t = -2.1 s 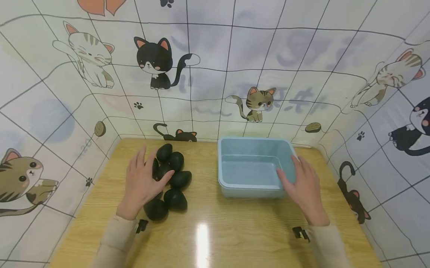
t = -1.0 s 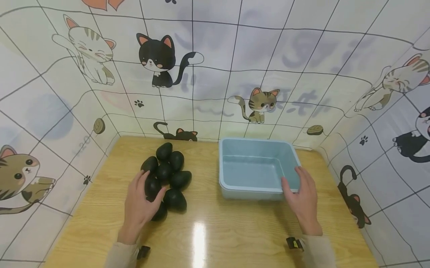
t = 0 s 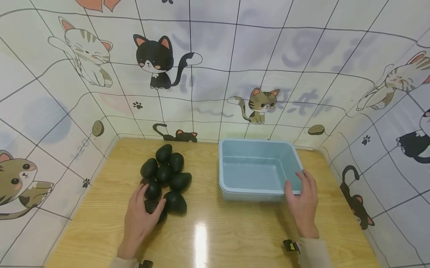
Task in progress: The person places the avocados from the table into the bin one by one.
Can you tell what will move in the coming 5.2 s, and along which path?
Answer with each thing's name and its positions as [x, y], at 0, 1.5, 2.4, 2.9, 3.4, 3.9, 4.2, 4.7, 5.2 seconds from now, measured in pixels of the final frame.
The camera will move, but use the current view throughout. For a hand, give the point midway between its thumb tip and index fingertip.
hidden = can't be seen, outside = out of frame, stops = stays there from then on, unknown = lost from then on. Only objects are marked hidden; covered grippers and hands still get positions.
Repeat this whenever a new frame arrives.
dark green avocado: [156, 211] [155, 211] [152, 212] [154, 212] [152, 212] [147, 206] [150, 202] [150, 196] [153, 190]
left hand: [158, 193] [160, 203] [157, 204] [158, 206] [156, 207] [152, 201] [155, 198] [155, 193] [158, 186]
right hand: [295, 178] [295, 179] [296, 181] [291, 191] stops

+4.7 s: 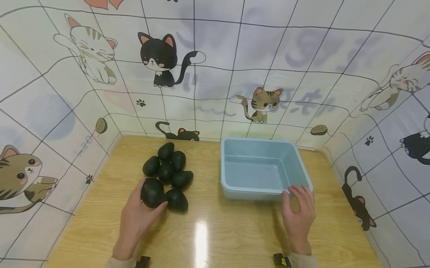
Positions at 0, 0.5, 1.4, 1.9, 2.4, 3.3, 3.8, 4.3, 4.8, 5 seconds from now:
dark green avocado: [153, 193] [156, 187] [174, 175] [179, 170] [185, 167] [198, 164] [212, 167] [216, 167] [221, 168] [222, 168]
left hand: [157, 191] [160, 184] [179, 171] [184, 165] [191, 163] [204, 161] [218, 164] [224, 165] [228, 165] [229, 165]

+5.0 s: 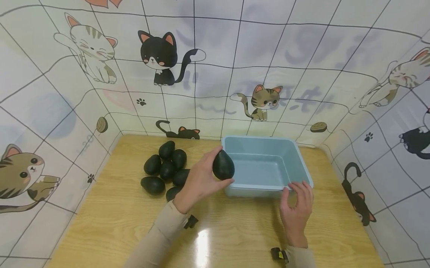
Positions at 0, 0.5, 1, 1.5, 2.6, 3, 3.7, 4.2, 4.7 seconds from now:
dark green avocado: [223, 165] [226, 164] [229, 164] [232, 164] [240, 164] stops
left hand: [230, 163] [234, 162] [237, 162] [240, 162] [238, 163] [231, 164] [222, 167] [215, 170] [209, 175]

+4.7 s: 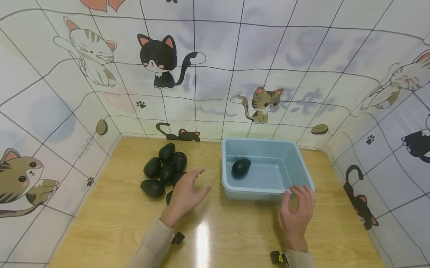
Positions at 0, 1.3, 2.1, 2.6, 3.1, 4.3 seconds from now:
dark green avocado: [174, 199] [174, 199] [174, 199] [177, 203] [177, 202] [186, 192]
left hand: [210, 178] [197, 189] [191, 196] [186, 200] [186, 200] [195, 190]

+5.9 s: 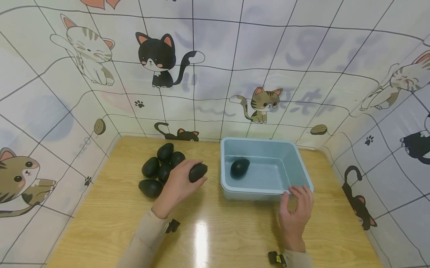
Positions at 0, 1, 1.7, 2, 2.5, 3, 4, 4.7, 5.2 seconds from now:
dark green avocado: [196, 173] [209, 164] [217, 161] [221, 163] [230, 163] [237, 161] [242, 163] [240, 183] [240, 183]
left hand: [206, 169] [221, 162] [228, 160] [232, 163] [240, 163] [247, 161] [252, 163] [249, 164] [246, 165]

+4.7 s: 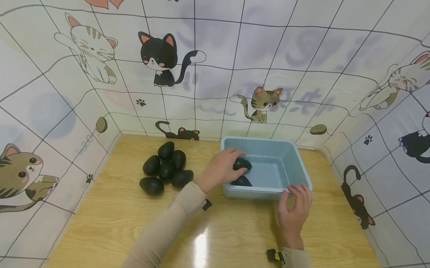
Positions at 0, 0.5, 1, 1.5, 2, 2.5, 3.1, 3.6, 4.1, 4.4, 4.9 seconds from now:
left hand: [249, 162] [246, 164] [241, 164] [237, 166] [231, 164] [227, 167] [222, 168] [214, 169] [202, 169] [197, 170] [193, 174]

